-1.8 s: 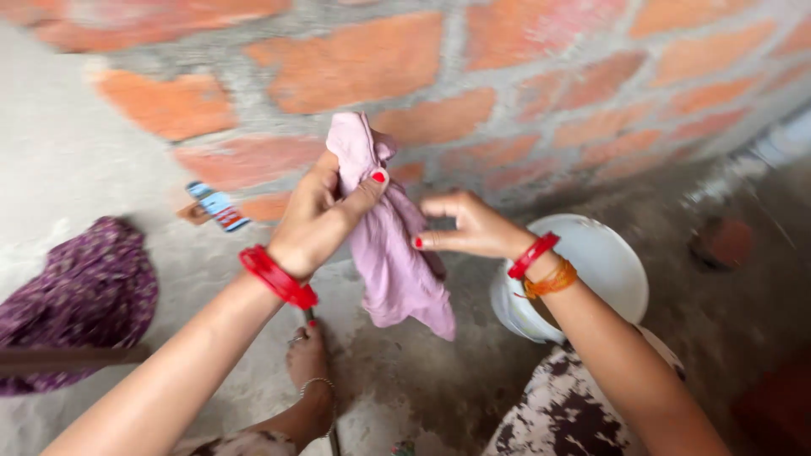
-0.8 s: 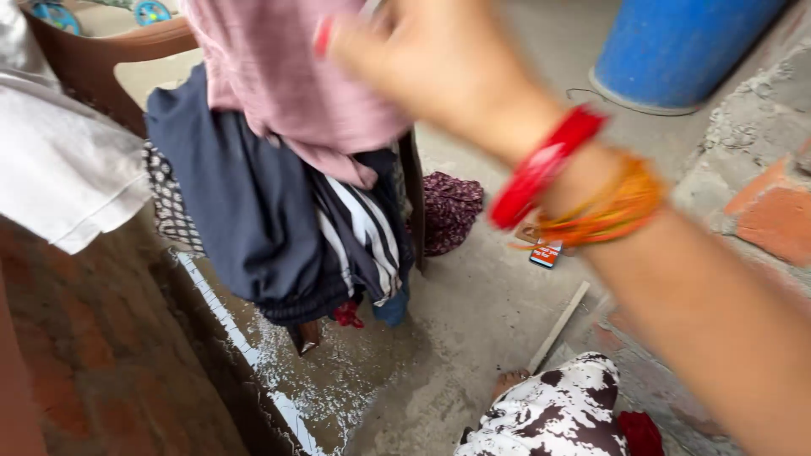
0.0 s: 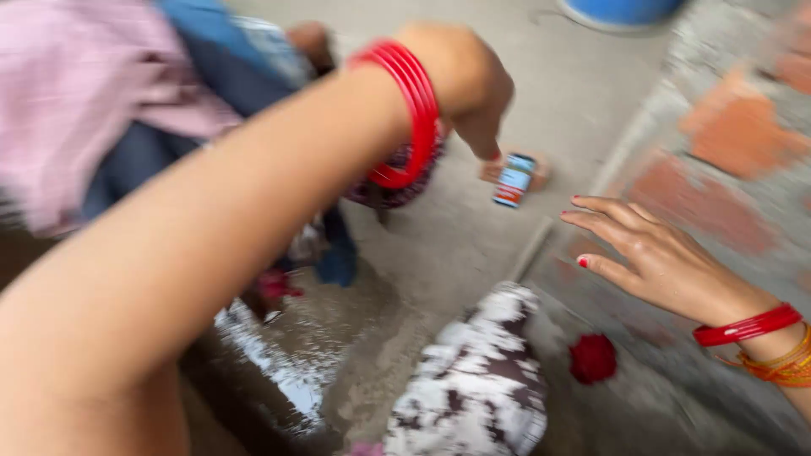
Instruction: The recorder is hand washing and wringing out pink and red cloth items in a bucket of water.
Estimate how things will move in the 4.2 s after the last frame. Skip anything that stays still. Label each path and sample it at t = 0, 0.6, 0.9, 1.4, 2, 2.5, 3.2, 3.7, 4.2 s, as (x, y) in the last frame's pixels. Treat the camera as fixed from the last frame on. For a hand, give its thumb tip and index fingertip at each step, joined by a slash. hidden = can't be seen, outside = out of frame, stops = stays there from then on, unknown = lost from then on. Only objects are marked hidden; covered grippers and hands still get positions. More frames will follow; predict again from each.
red cloth with white print: (592, 358) (559, 309) (556, 307) outside (802, 435) outside (658, 413) (621, 425) (788, 440)
left hand: (476, 161)/(447, 128) (543, 298)/(550, 293) (529, 298)/(543, 281) outside outside/(797, 369) outside (683, 384)/(727, 365) (680, 391)/(730, 374) (716, 421)/(756, 389)
right hand: (577, 266)/(560, 214) (776, 430)/(779, 399) (783, 440)/(793, 415) (792, 421)/outside outside outside/(782, 451) (651, 447)/(665, 405) (615, 406)/(619, 399) (785, 445)/(797, 445)

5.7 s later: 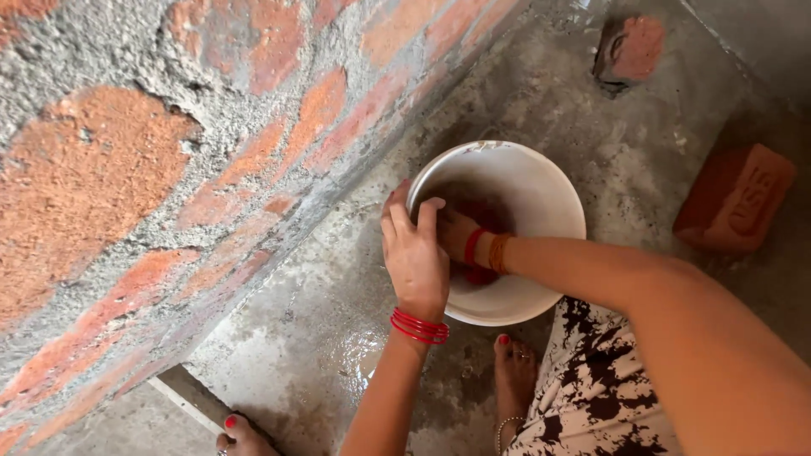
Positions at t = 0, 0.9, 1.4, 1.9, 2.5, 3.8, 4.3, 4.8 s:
red cloth with white print: (476, 234) (485, 231) (469, 233) (478, 229) (509, 170) (566, 181) (554, 180) (541, 183)
left hand: (426, 237)/(437, 201) (426, 240)/(436, 203) (430, 240)/(432, 201) (420, 186)/(463, 182) (450, 161)/(476, 135) (591, 251)/(576, 191) (597, 238)/(564, 212) (584, 239)/(539, 226)
right hand: (446, 249)/(430, 220) (441, 257)/(424, 234) (459, 211)/(445, 200) (498, 250)/(491, 245) (621, 95)/(574, 95) (579, 81)/(561, 89) (554, 72)/(536, 112) (556, 72)/(536, 137)

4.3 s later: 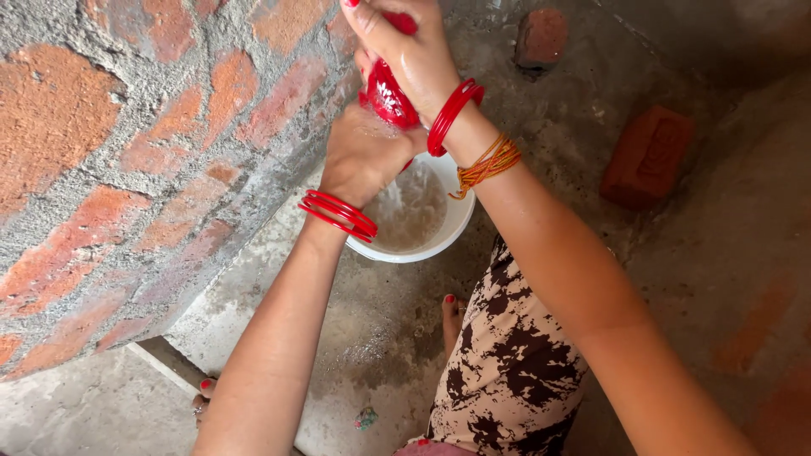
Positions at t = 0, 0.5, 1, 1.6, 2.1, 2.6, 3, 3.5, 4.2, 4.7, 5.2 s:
red cloth with white print: (390, 92) (389, 100) (387, 104) (394, 115) (396, 115) (396, 116) (361, 132) (387, 168) (432, 191) (404, 177) (418, 186)
left hand: (436, 137)/(420, 127) (434, 143)/(412, 146) (433, 146)/(412, 155) (436, 138)/(415, 142) (439, 139)/(415, 143) (437, 141)/(418, 149) (333, 135)/(379, 150) (349, 173)/(342, 155) (353, 192)/(354, 166) stops
right hand: (352, 4)/(360, 39) (360, 7)/(376, 64) (354, 18)/(374, 71) (350, 36)/(371, 74) (349, 38)/(383, 84) (346, 46)/(378, 85) (382, 115)/(378, 85) (385, 140)/(393, 121) (390, 209)/(398, 205) (389, 227)/(387, 208) (390, 208)/(384, 187)

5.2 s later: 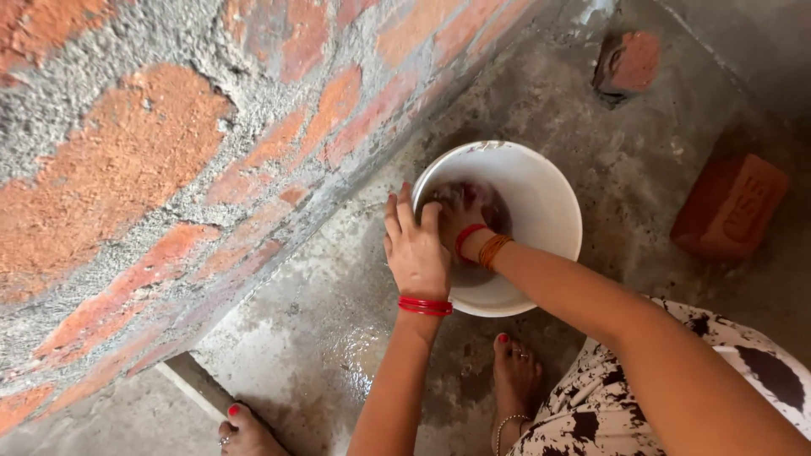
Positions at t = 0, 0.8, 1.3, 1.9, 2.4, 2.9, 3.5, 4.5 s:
red cloth with white print: (471, 213) (482, 231) (459, 210) (524, 213) (525, 193) (524, 182) (523, 164) (525, 150)
left hand: (429, 233)/(435, 206) (431, 229)/(437, 203) (429, 210)/(428, 189) (500, 194)/(496, 174) (477, 214)/(463, 174) (472, 125)/(498, 127) (549, 130)/(495, 75) (536, 120)/(528, 73)
right hand: (438, 233)/(433, 207) (439, 229)/(432, 211) (477, 198)/(464, 181) (557, 212)/(535, 160) (572, 171)/(566, 139) (556, 220)/(553, 201) (574, 150)/(586, 124) (536, 205)/(535, 198)

